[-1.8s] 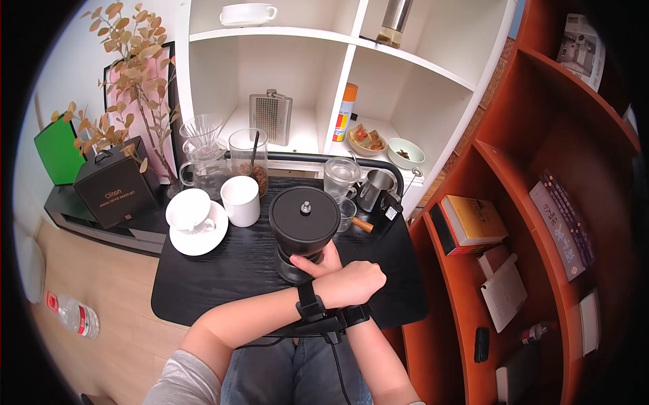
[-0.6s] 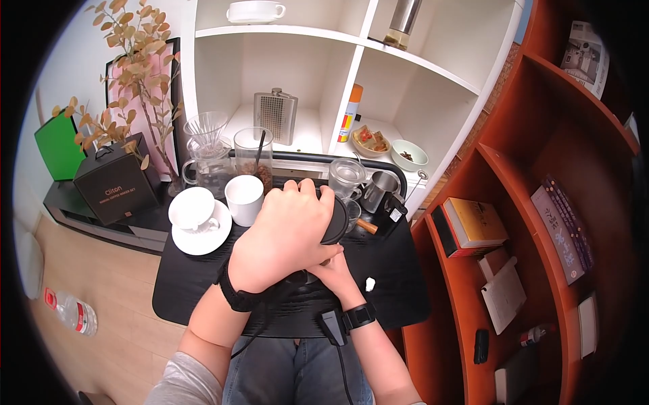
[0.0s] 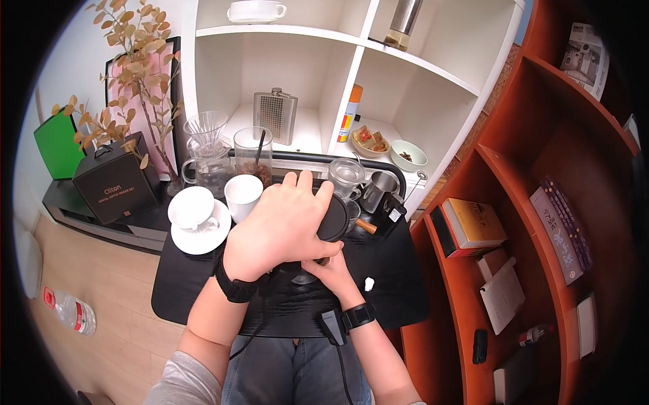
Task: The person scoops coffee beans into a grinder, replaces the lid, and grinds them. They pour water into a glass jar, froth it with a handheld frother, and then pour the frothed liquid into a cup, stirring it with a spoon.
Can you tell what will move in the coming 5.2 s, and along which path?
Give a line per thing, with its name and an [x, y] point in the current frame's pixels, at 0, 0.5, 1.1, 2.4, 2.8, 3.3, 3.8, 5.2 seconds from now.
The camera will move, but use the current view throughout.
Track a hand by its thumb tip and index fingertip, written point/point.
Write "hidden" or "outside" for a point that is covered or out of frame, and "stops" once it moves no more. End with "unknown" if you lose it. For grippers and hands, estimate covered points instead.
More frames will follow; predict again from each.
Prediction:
black coffee grinder body: hidden hidden hidden [311, 249] [310, 249] [309, 248] [310, 232] hidden
round black grinder lid: [321, 214] [322, 214] [321, 213] [320, 214] [321, 212] [320, 201] [409, 278] [389, 261]
left hand: [331, 242]/[318, 189] [329, 242]/[322, 185] [333, 240]/[318, 191] [327, 243]/[332, 190] [329, 246]/[332, 198] [330, 230]/[339, 175] [406, 310]/[443, 252] [390, 282]/[383, 271]

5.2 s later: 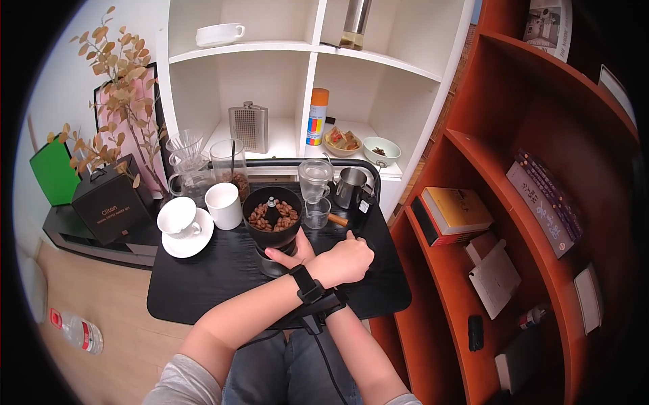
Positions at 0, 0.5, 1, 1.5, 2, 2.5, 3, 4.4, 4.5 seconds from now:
round black grinder lid: [362, 251] [361, 251] [359, 254] [359, 254] [359, 254] [359, 254] [359, 254] [277, 178] [269, 185]
left hand: [364, 271]/[356, 261] [355, 275]/[350, 252] [297, 232]/[298, 198] [279, 251]/[244, 177] [287, 255]/[269, 202] stops

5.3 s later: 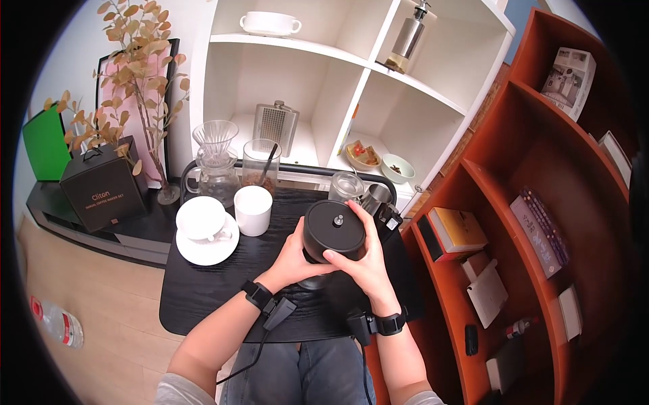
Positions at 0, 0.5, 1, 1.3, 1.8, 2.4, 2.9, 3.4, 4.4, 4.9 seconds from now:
small black and white knob: [374, 286] [374, 286] [383, 258] [353, 213] [342, 215] [341, 218] [345, 213] [344, 212] [343, 223] [345, 221]
left hand: [338, 265]/[322, 218] [338, 267]/[321, 218] [339, 268]/[321, 217] [339, 267]/[321, 216] [339, 268]/[321, 215] [338, 268]/[322, 216] [330, 274]/[327, 222] [311, 286]/[324, 246] [310, 296]/[323, 264] [311, 296]/[328, 263]
right hand: [324, 255]/[350, 203] [371, 281]/[384, 245] [377, 260]/[384, 249] [353, 220]/[356, 202] [346, 219]/[344, 204] [345, 221]/[341, 206] [319, 264]/[371, 207] [305, 258]/[316, 238] [327, 281]/[318, 251] [321, 289]/[334, 244]

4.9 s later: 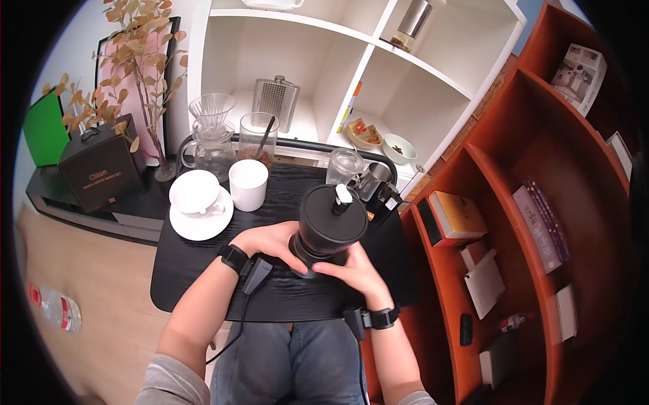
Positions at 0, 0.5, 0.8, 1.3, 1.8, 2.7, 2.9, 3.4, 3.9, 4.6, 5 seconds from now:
black coffee grinder body: [327, 237] [324, 234] [326, 235] [325, 232] [327, 232] [330, 231] [330, 234] [335, 235] [337, 236] [389, 219] [391, 236]
round black grinder lid: [335, 213] [339, 214] [337, 214] [340, 212] [339, 209] [344, 209] [345, 211] [352, 213] [357, 215] [417, 212] [402, 226]
clear glass grinder jar: [306, 260] [306, 260] [306, 262] [306, 261] [304, 260] [306, 259] [309, 259] [311, 261] [314, 262] [319, 251] [320, 251]
small black and white knob: [342, 197] [346, 204] [343, 203] [352, 200] [351, 198] [356, 193] [356, 195] [362, 196] [366, 201] [430, 203] [406, 216]
left hand: [304, 275]/[323, 241] [301, 274]/[319, 241] [304, 274]/[320, 239] [301, 274]/[319, 242] [306, 271]/[321, 235] [310, 272]/[321, 235] [310, 271]/[324, 237] [317, 273]/[330, 227] [318, 276]/[330, 233] stops
right hand: [314, 267]/[330, 221] [344, 250]/[366, 216] [308, 261]/[337, 218] [347, 244]/[371, 215] [298, 245]/[339, 217] [301, 238]/[356, 214] [314, 245]/[341, 215] [300, 247]/[354, 227] [318, 250]/[333, 227] [365, 239]/[389, 215] [372, 253]/[400, 232]

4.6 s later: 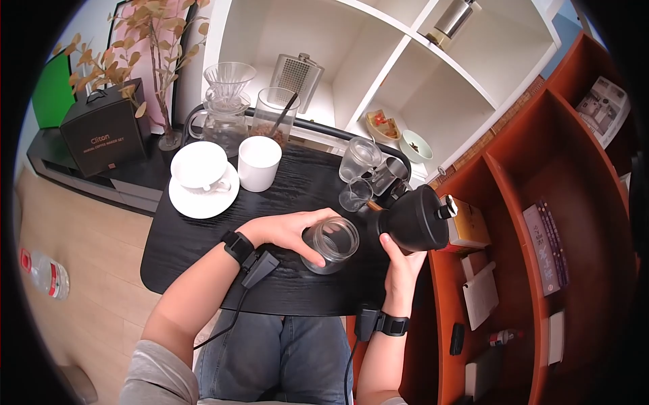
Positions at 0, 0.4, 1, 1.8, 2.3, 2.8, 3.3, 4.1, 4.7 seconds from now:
black coffee grinder body: [410, 221] [404, 237] [400, 241] stops
round black grinder lid: [434, 216] [413, 228] [411, 235] stops
clear glass grinder jar: [330, 244] [330, 244] [330, 244] [313, 204] [315, 203] [320, 208] stops
small black and white knob: [448, 209] [419, 217] [418, 227] stops
left hand: [322, 267]/[346, 225] [322, 268]/[345, 227] [322, 267]/[345, 226] [317, 225]/[319, 184] [313, 226]/[320, 181] [313, 238]/[331, 184] [315, 236]/[334, 184] [318, 236]/[334, 185] [321, 232]/[327, 188]
right hand: [380, 238]/[406, 215] [381, 252]/[411, 233] [380, 260]/[405, 243] [341, 199]/[344, 187] [309, 214]/[326, 178] [304, 229]/[327, 179] [304, 229]/[329, 178] [305, 227]/[332, 178] [324, 213]/[335, 182]

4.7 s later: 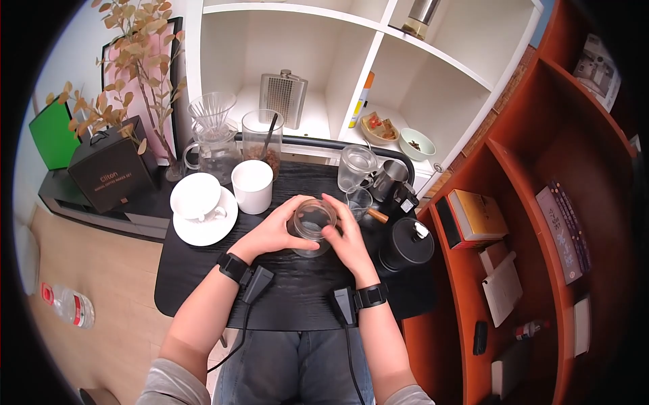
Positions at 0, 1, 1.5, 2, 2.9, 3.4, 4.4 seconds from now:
small glass cup with wooden handle: [358, 204] [348, 204] [337, 202] [332, 199] [323, 189] [316, 189] [322, 207]
right hand: [317, 228]/[326, 196] [338, 217]/[365, 192] [340, 220]/[357, 191] [346, 209]/[352, 212] [347, 205]/[344, 206] [341, 209]/[342, 206] [354, 215]/[354, 212]

